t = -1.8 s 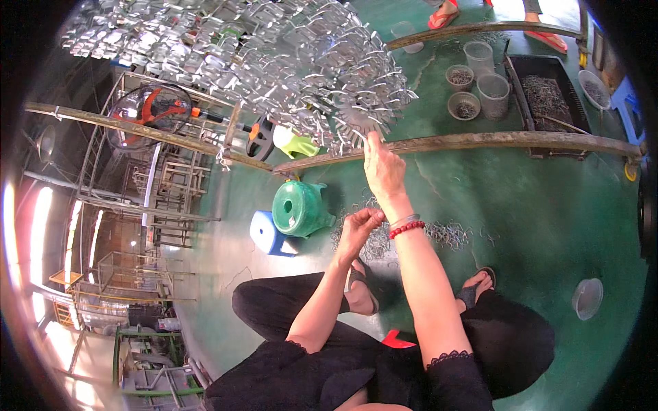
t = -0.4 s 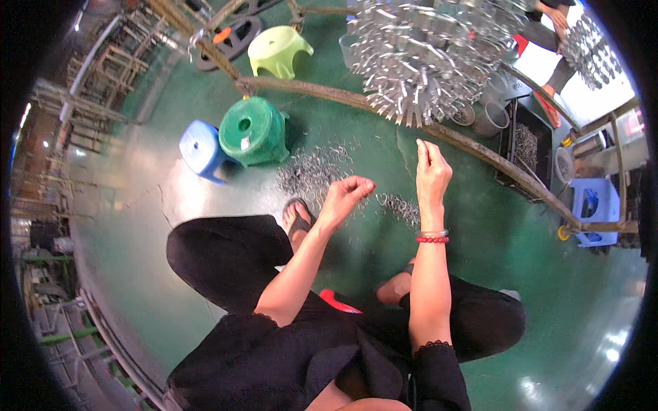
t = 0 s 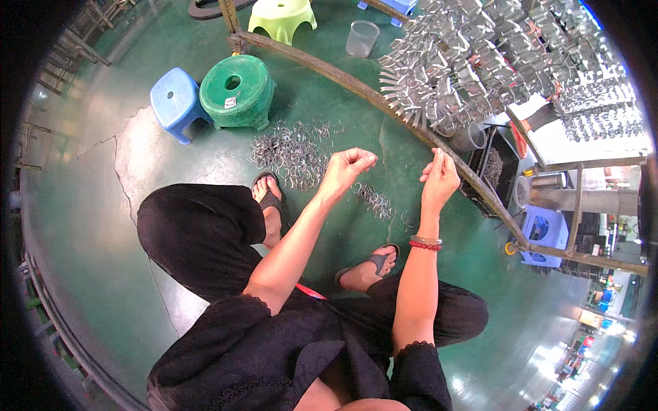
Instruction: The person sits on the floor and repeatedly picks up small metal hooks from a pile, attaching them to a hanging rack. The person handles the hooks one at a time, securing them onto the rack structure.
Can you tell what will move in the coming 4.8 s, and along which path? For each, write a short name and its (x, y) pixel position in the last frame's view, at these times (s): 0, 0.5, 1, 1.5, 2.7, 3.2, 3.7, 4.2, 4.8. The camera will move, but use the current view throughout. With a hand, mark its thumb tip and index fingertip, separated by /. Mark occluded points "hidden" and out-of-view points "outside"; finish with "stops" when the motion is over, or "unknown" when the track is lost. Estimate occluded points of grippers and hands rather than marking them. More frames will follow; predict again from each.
chain of linked metal buckles: hidden hidden hidden (451, 132) (483, 105) (527, 98) (532, 99) (475, 152) (462, 216)
left hand: (374, 159)/(374, 160) (358, 158)/(359, 160) (366, 158)/(368, 158) (466, 129)/(463, 120) (473, 104)/(473, 91) (514, 100)/(508, 88) (518, 108)/(517, 94) (510, 134)/(509, 128) (316, 243)/(316, 240)
right hand: (438, 152)/(433, 149) (451, 128)/(449, 118) (438, 115)/(441, 108) (441, 130)/(443, 126) (501, 100)/(496, 95) (540, 106)/(538, 98) (539, 104)/(534, 99) (499, 147)/(503, 143) (486, 225)/(493, 213)

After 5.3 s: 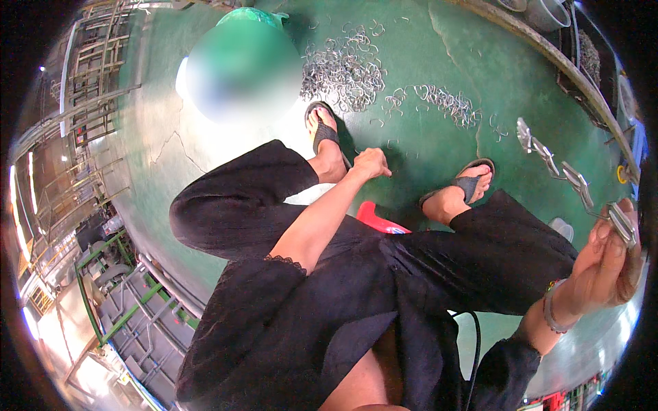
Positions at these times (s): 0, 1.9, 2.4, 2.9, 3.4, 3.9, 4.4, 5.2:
chain of linked metal buckles: (568, 175) hidden hidden (599, 173) (585, 155) hidden outside hidden
left hand: (389, 172)/(384, 168) (405, 111)/(414, 109) (441, 129)/(440, 121) (440, 127)/(442, 123) (441, 108)/(443, 103) unknown

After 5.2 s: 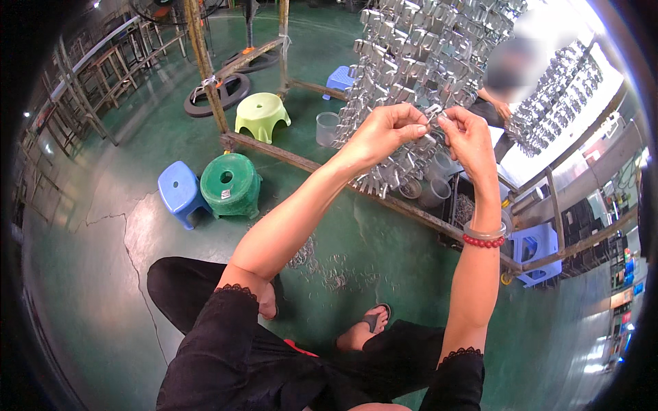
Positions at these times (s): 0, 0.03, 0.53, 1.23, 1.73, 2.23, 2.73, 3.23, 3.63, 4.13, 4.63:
chain of linked metal buckles: (411, 152) (410, 153) (404, 177) (402, 165) (403, 166) (397, 185) (398, 183) (402, 179) (400, 174) (406, 175) (402, 169)
left hand: (427, 131)/(426, 129) (427, 133)/(425, 130) (425, 142)/(423, 134) (418, 136)/(419, 128) (419, 137)/(420, 130) (389, 185)/(386, 175) (391, 183)/(389, 177) (400, 168)/(397, 156) (393, 169)/(393, 157) (399, 167)/(396, 161) (399, 170)/(395, 163)
right hand: (439, 120)/(440, 121) (440, 121)/(441, 121) (455, 129)/(456, 119) (399, 175)/(399, 170) (409, 169)/(408, 168) (411, 180)/(412, 181) (407, 179)/(409, 182) (403, 182)/(408, 184) (405, 182)/(409, 182) (413, 178)/(420, 170) (417, 158)/(418, 161)

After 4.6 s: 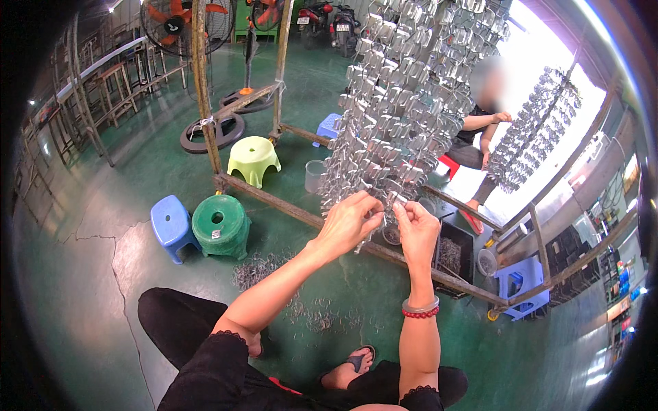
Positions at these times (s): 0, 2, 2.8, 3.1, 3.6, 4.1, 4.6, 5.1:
chain of linked metal buckles: (382, 216) (381, 264) (433, 301) (437, 310) (432, 300) (434, 295) (426, 278) (421, 278)
left hand: (380, 218)/(376, 211) (389, 259)/(387, 254) (303, 358)/(297, 354) (281, 305)/(271, 299) (276, 297)/(270, 289) (254, 288)/(254, 283) (244, 286)/(245, 278) (244, 277)/(240, 269)
right hand: (397, 206)/(398, 208) (407, 260)/(415, 255) (453, 309)/(454, 314) (454, 310)/(457, 305) (451, 301)/(453, 297) (451, 301)/(458, 295) (444, 289)/(451, 281) (440, 287)/(447, 278)

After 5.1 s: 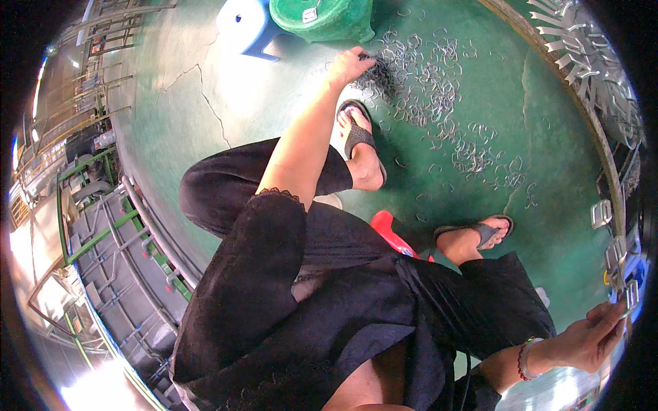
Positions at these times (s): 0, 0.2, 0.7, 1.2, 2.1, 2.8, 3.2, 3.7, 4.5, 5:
chain of linked metal buckles: (616, 253) (612, 260) (612, 261) (611, 260) (607, 266) (604, 271) (598, 247) (584, 222) (578, 230) (573, 238)
small metal hook: hidden hidden hidden hidden hidden (426, 79) (428, 87) (562, 138) hidden hidden
left hand: (371, 67)/(366, 55) (369, 62)/(368, 51) (421, 98)/(417, 91) (410, 91)/(411, 80) (384, 80)/(384, 71) (427, 82)/(423, 84) (425, 87)/(426, 83) (550, 153)/(548, 142) (584, 267)/(591, 253) (590, 242)/(597, 222)
right hand: (614, 301)/(624, 305) (613, 304)/(621, 306) (612, 310)/(617, 312) (610, 309)/(617, 308) (616, 306)/(621, 302) (611, 311)/(615, 309) (609, 293)/(613, 288) (598, 267)/(605, 258) (589, 250)/(592, 238) (584, 245)/(589, 235)

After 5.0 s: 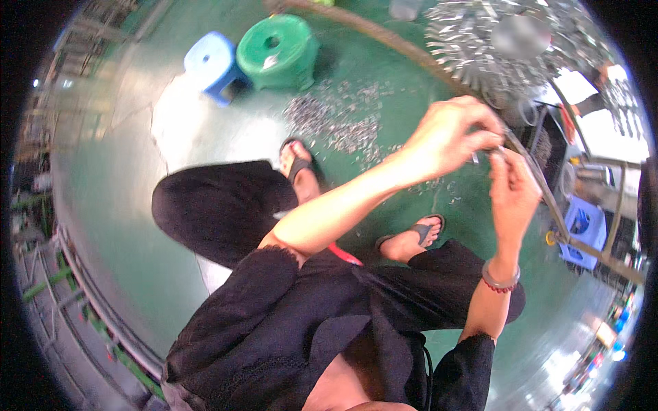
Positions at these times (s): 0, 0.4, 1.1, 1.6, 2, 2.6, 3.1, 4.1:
chain of linked metal buckles: (485, 154) (486, 143) (529, 99) (533, 85) (526, 74) (522, 79) (507, 75) hidden
hanging rack of metal buckles: (509, 46) (509, 46) (509, 46) hidden hidden hidden (502, 29) (502, 29)
small metal hook: hidden (510, 126) (555, 70) hidden hidden hidden hidden hidden
left hand: (495, 143)/(494, 133) (503, 134)/(501, 126) (553, 75)/(549, 68) (543, 67)/(545, 62) (536, 52)/(536, 51) (544, 62)/(541, 55) (529, 53)/(527, 45) (558, 97)/(551, 88)
right hand: (497, 158)/(498, 152) (500, 150)/(501, 152) (561, 63)/(572, 61) (551, 47)/(561, 46) (532, 34)/(541, 35) (546, 48)/(549, 42) (546, 42)/(542, 48) (543, 115)/(553, 100)

